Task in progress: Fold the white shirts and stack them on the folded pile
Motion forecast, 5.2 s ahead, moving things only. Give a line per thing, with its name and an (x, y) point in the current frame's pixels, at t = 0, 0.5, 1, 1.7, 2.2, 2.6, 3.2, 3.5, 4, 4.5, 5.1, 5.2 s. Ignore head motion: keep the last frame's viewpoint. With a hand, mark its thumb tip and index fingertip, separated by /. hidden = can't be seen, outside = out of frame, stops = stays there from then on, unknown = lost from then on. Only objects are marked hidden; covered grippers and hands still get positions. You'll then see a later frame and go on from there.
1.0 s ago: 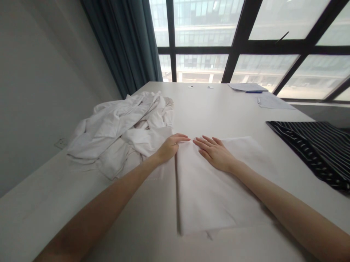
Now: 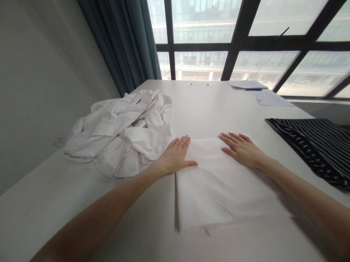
folded white shirt: (223, 176) (225, 175) (229, 165) (212, 162) (212, 172) (210, 173) (211, 173) (211, 173) (212, 170) (212, 169) (219, 168) (236, 164)
left hand: (198, 163)/(191, 140) (199, 164)/(194, 142) (218, 164)/(211, 144) (219, 149)/(215, 135) (221, 161)/(222, 145) (211, 158)/(212, 143) (186, 146)/(186, 135) (185, 145)/(187, 136) (181, 136)/(175, 121) (180, 132)/(178, 124) (181, 136)/(173, 117) (181, 136)/(175, 118)
right hand: (223, 148)/(219, 136) (233, 145)/(230, 133) (243, 146)/(244, 135) (236, 167)/(251, 174) (221, 136)/(215, 130) (221, 136)/(215, 130) (222, 136)/(222, 126) (224, 132)/(225, 122) (224, 133)/(223, 126) (229, 129)/(220, 128) (226, 130)/(225, 124) (244, 124)/(242, 119)

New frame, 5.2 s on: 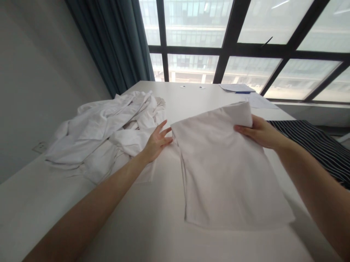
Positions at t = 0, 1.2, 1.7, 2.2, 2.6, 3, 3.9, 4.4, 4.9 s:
folded white shirt: (225, 166) (310, 148) (315, 149) (319, 150) (312, 149) stops
white button-up shirt: (130, 124) (130, 124) (130, 124) (130, 124) (130, 124) (129, 126) (131, 121) (151, 130) (152, 132)
left hand: (173, 139)/(168, 121) (167, 133)/(170, 127) (169, 134)/(172, 128) (170, 136)/(173, 130) (178, 149)/(184, 146) (159, 130)/(163, 125) (156, 116)/(157, 118) (182, 148)/(181, 150) (171, 152)/(169, 150)
right hand: (233, 126)/(231, 122) (313, 119)/(325, 128) unknown

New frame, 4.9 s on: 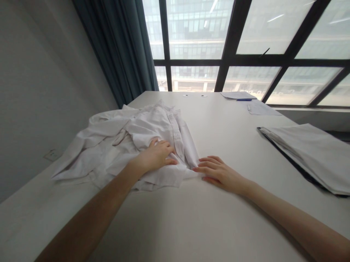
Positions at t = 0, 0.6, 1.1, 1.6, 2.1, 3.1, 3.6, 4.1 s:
white button-up shirt: (157, 140) (160, 137) (160, 138) (162, 139) (167, 144) (167, 146) (168, 145) (170, 145)
left hand: (176, 160)/(173, 157) (139, 137)/(141, 142) (153, 137)/(150, 142) (153, 148)/(144, 153) (174, 167)/(166, 170) (160, 157)/(163, 151) (142, 148)/(142, 149) (181, 201)/(190, 174)
right hand: (204, 179)/(194, 171) (249, 140)/(246, 140) (232, 145)/(227, 144) (248, 145)/(247, 147) (206, 172)/(196, 158) (204, 164)/(199, 160) (213, 143)/(211, 145) (207, 154)/(202, 148)

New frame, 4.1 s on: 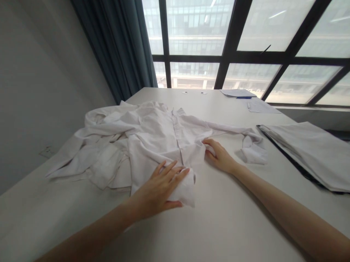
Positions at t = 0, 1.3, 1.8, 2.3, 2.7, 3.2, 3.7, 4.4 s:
left hand: (180, 198)/(189, 172) (160, 159)/(159, 144) (165, 169)/(172, 165) (160, 162)/(159, 164) (166, 168)/(164, 171) (145, 153)/(148, 161) (161, 166)/(171, 154) (157, 160)/(158, 165)
right hand: (206, 151)/(201, 145) (202, 151)/(199, 153) (192, 166)/(185, 152) (193, 172)/(180, 164) (192, 166)/(183, 162) (196, 163)/(183, 155) (198, 161)/(187, 145) (195, 165)/(180, 156)

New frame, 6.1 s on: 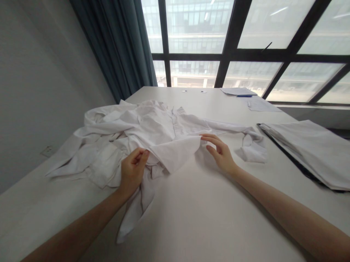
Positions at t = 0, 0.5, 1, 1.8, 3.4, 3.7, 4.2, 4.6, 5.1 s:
white button-up shirt: (167, 137) (170, 142) (173, 150) (177, 155) (180, 153) (178, 152) (182, 150) stops
left hand: (148, 151)/(148, 160) (174, 188)/(186, 177) (141, 152)/(138, 145) (132, 148)/(130, 145) (135, 116)/(133, 117) (141, 122)/(136, 123) (146, 117)/(147, 113) (137, 131)/(136, 120) (132, 149)/(135, 141)
right hand: (206, 145)/(200, 140) (208, 139)/(207, 141) (242, 124)/(244, 129) (236, 148)/(230, 149) (201, 150)/(197, 143) (210, 137)/(207, 131) (214, 132)/(213, 127) (228, 146)/(224, 136) (240, 148)/(238, 146)

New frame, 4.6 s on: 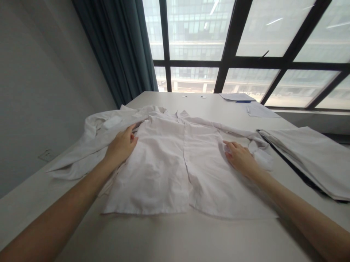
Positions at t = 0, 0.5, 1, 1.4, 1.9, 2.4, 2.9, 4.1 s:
left hand: (137, 137)/(136, 126) (131, 156)/(135, 147) (127, 156)/(134, 152) (146, 173)/(147, 172) (169, 222)/(167, 212) (173, 223)/(170, 225) (172, 221)/(181, 218) (168, 226)/(172, 232)
right hand: (228, 152)/(224, 142) (240, 155)/(238, 153) (241, 157)/(233, 149) (229, 175)/(223, 171) (207, 230)/(206, 218) (214, 219)/(212, 223) (209, 218)/(203, 220) (211, 227)/(210, 232)

